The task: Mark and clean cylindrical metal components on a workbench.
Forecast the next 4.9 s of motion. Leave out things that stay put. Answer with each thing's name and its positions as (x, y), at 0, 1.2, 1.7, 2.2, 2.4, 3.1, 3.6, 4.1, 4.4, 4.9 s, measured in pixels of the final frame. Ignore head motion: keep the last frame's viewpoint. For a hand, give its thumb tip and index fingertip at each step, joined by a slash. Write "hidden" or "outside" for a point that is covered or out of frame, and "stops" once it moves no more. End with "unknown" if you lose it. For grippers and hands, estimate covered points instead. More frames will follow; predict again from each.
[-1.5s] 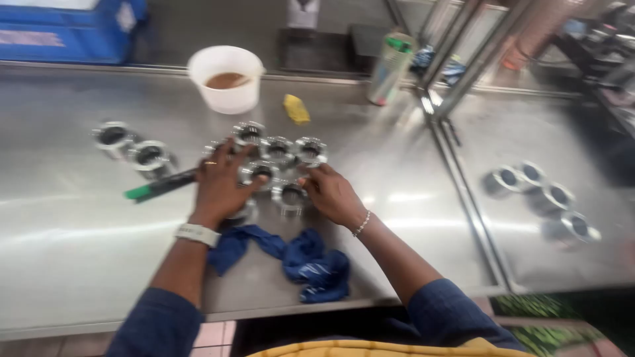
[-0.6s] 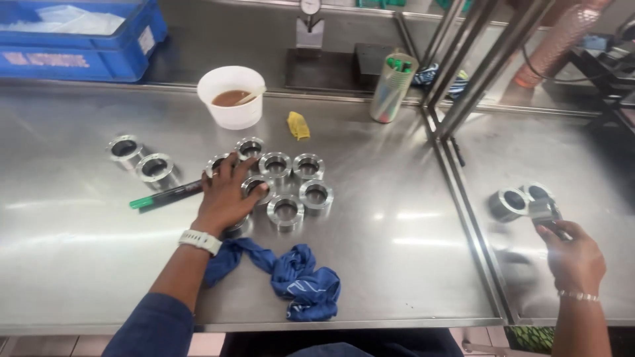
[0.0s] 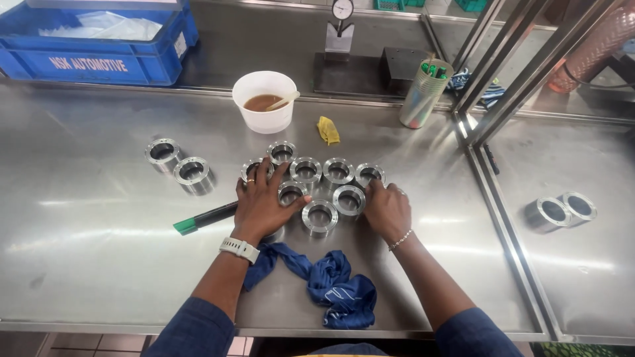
black marker with green end: (213, 215) (213, 215) (213, 215) (213, 215) (213, 215) (223, 207) (206, 206) (385, 228) (332, 176) (251, 203)
green marker cap: (185, 226) (185, 226) (185, 226) (185, 226) (185, 226) hidden hidden hidden (203, 267) (180, 258)
pair of steel cylindrical rings: (562, 212) (517, 203) (398, 199) (389, 215) (400, 202) (405, 217) stops
left hand: (310, 201)/(285, 163) (308, 200)/(282, 161) (314, 200)/(290, 163) (311, 178)/(283, 145) (330, 189)/(308, 156) (204, 202)/(191, 179) (196, 213)/(185, 219) (327, 301)/(327, 323) (225, 252)/(228, 263) (212, 241)/(202, 254)
right hand: (369, 192)/(372, 186) (523, 212)/(526, 194) (400, 214)/(394, 193) (350, 199)/(354, 172) (341, 200)/(345, 172) (395, 216)/(387, 210) (336, 252)/(328, 246) (378, 236)/(373, 239) (333, 173)/(328, 160) (258, 211)/(272, 208)

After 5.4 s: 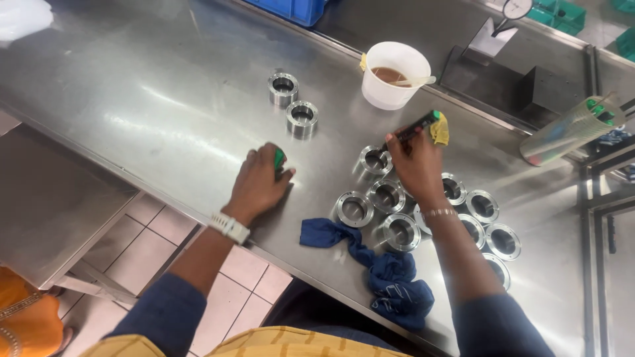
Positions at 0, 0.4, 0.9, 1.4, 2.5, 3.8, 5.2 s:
black marker with green end: (410, 132) (390, 128) (390, 128) (432, 122) (451, 157) (475, 184) (523, 168)
green marker cap: (279, 158) (352, 140) stops
left hand: (292, 168)/(277, 156) (369, 182)/(357, 136) (374, 178)/(355, 135) (377, 180)/(359, 135) (375, 179)/(357, 135) (371, 179)/(355, 134) (369, 178)/(353, 136)
right hand: (388, 135)/(396, 138) (373, 133)/(382, 136) (375, 134)/(384, 137) (413, 126)/(421, 130) (430, 159)/(439, 161) (444, 184)/(449, 186) (495, 165)/(498, 169)

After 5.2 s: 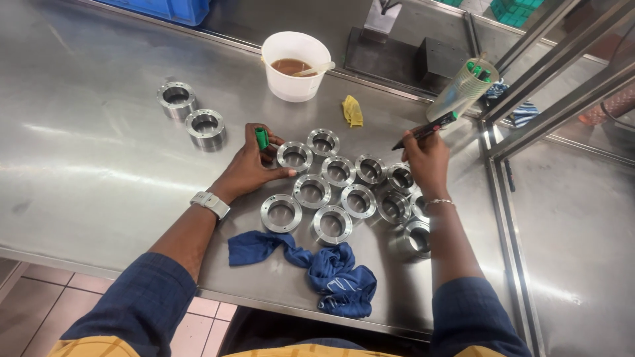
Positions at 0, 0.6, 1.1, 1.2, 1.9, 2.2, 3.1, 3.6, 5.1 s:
black marker with green end: (427, 130) (434, 150) (462, 178) (455, 180) (462, 204) (440, 217) (416, 172) (365, 189) (484, 268)
left hand: (294, 173)/(268, 133) (294, 173)/(266, 135) (291, 173)/(264, 137) (291, 174)/(263, 136) (292, 172)/(265, 134) (293, 170)/(265, 133) (293, 171)/(266, 134) (293, 170)/(266, 132) (270, 143)/(271, 138)
right hand: (405, 132)/(408, 136) (416, 152)/(423, 153) (439, 179)/(442, 182) (432, 181)/(435, 183) (435, 206)/(438, 205) (418, 222)/(422, 219) (396, 179)/(404, 177) (344, 198)/(351, 194) (460, 257)/(466, 235)

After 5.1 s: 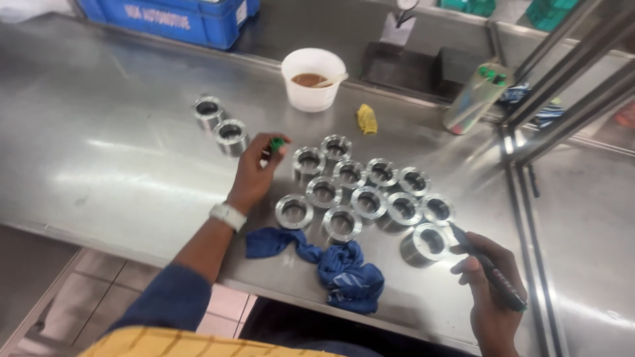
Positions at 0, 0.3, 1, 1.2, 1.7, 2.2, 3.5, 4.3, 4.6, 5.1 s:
black marker with green end: (490, 271) (461, 281) (452, 294) (510, 265) (491, 242) hidden hidden hidden hidden (475, 235)
green marker cap: (276, 145) (381, 244) (397, 280) (473, 229) (483, 211) hidden hidden hidden hidden (468, 203)
plastic dropper: (330, 80) (330, 80) (330, 80) (330, 80) (330, 80) (330, 80) (326, 72) (352, 76) (361, 99) (338, 156)
left hand: (284, 145)/(285, 141) (384, 259)/(395, 237) (401, 299)/(408, 277) (399, 319)/(413, 263) (370, 295)/(368, 289) (321, 280)/(325, 272) (301, 260)/(286, 258) stops
right hand: (466, 258)/(474, 237) (431, 269)/(438, 253) (423, 285)/(422, 280) (481, 258)/(486, 241) (484, 217)/(475, 200) (369, 124)/(372, 117) (333, 69)/(339, 66) (372, 75)/(372, 78) (395, 103)/(393, 108) (370, 150)/(370, 152)

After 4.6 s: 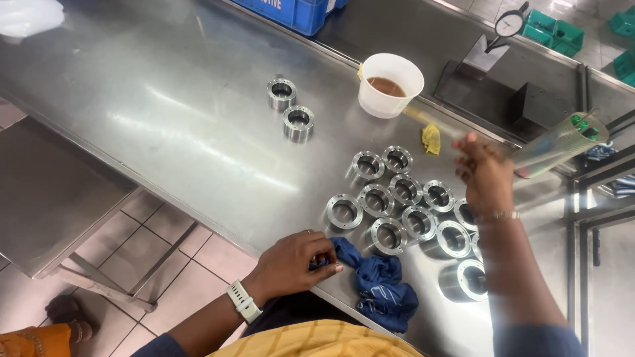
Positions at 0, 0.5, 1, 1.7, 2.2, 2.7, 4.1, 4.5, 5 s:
plastic dropper: (437, 124) (399, 175) (399, 174) (397, 175) (412, 166) (409, 164) (414, 217) (413, 221) (422, 206)
right hand: (471, 137)/(466, 141) (432, 178)/(429, 179) (428, 179)/(428, 179) (428, 180)/(429, 180) (442, 172)/(442, 173) (439, 171)/(440, 171) (449, 226)/(446, 223) (448, 230)/(446, 226) (449, 213)/(448, 212)

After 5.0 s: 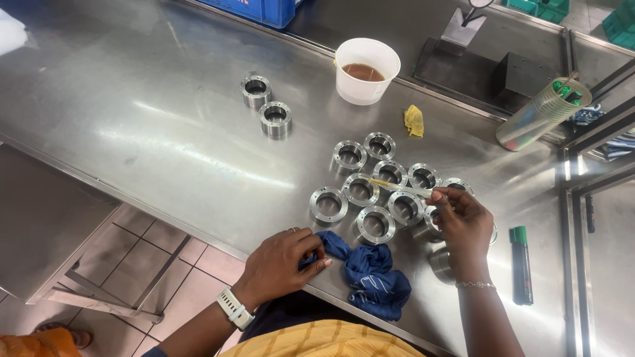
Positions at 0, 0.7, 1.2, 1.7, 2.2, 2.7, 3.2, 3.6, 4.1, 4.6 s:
plastic dropper: (403, 188) (416, 195) (419, 204) (419, 181) (417, 178) (437, 180) (448, 193) (443, 191) (432, 200) (438, 182)
right hand: (435, 193)/(435, 192) (451, 205)/(452, 201) (454, 211)/(456, 209) (454, 189)/(454, 187) (454, 187)/(453, 185) (472, 189)/(472, 188) (485, 204)/(484, 202) (477, 201)/(477, 200) (467, 210)/(468, 208) (474, 194)/(472, 192)

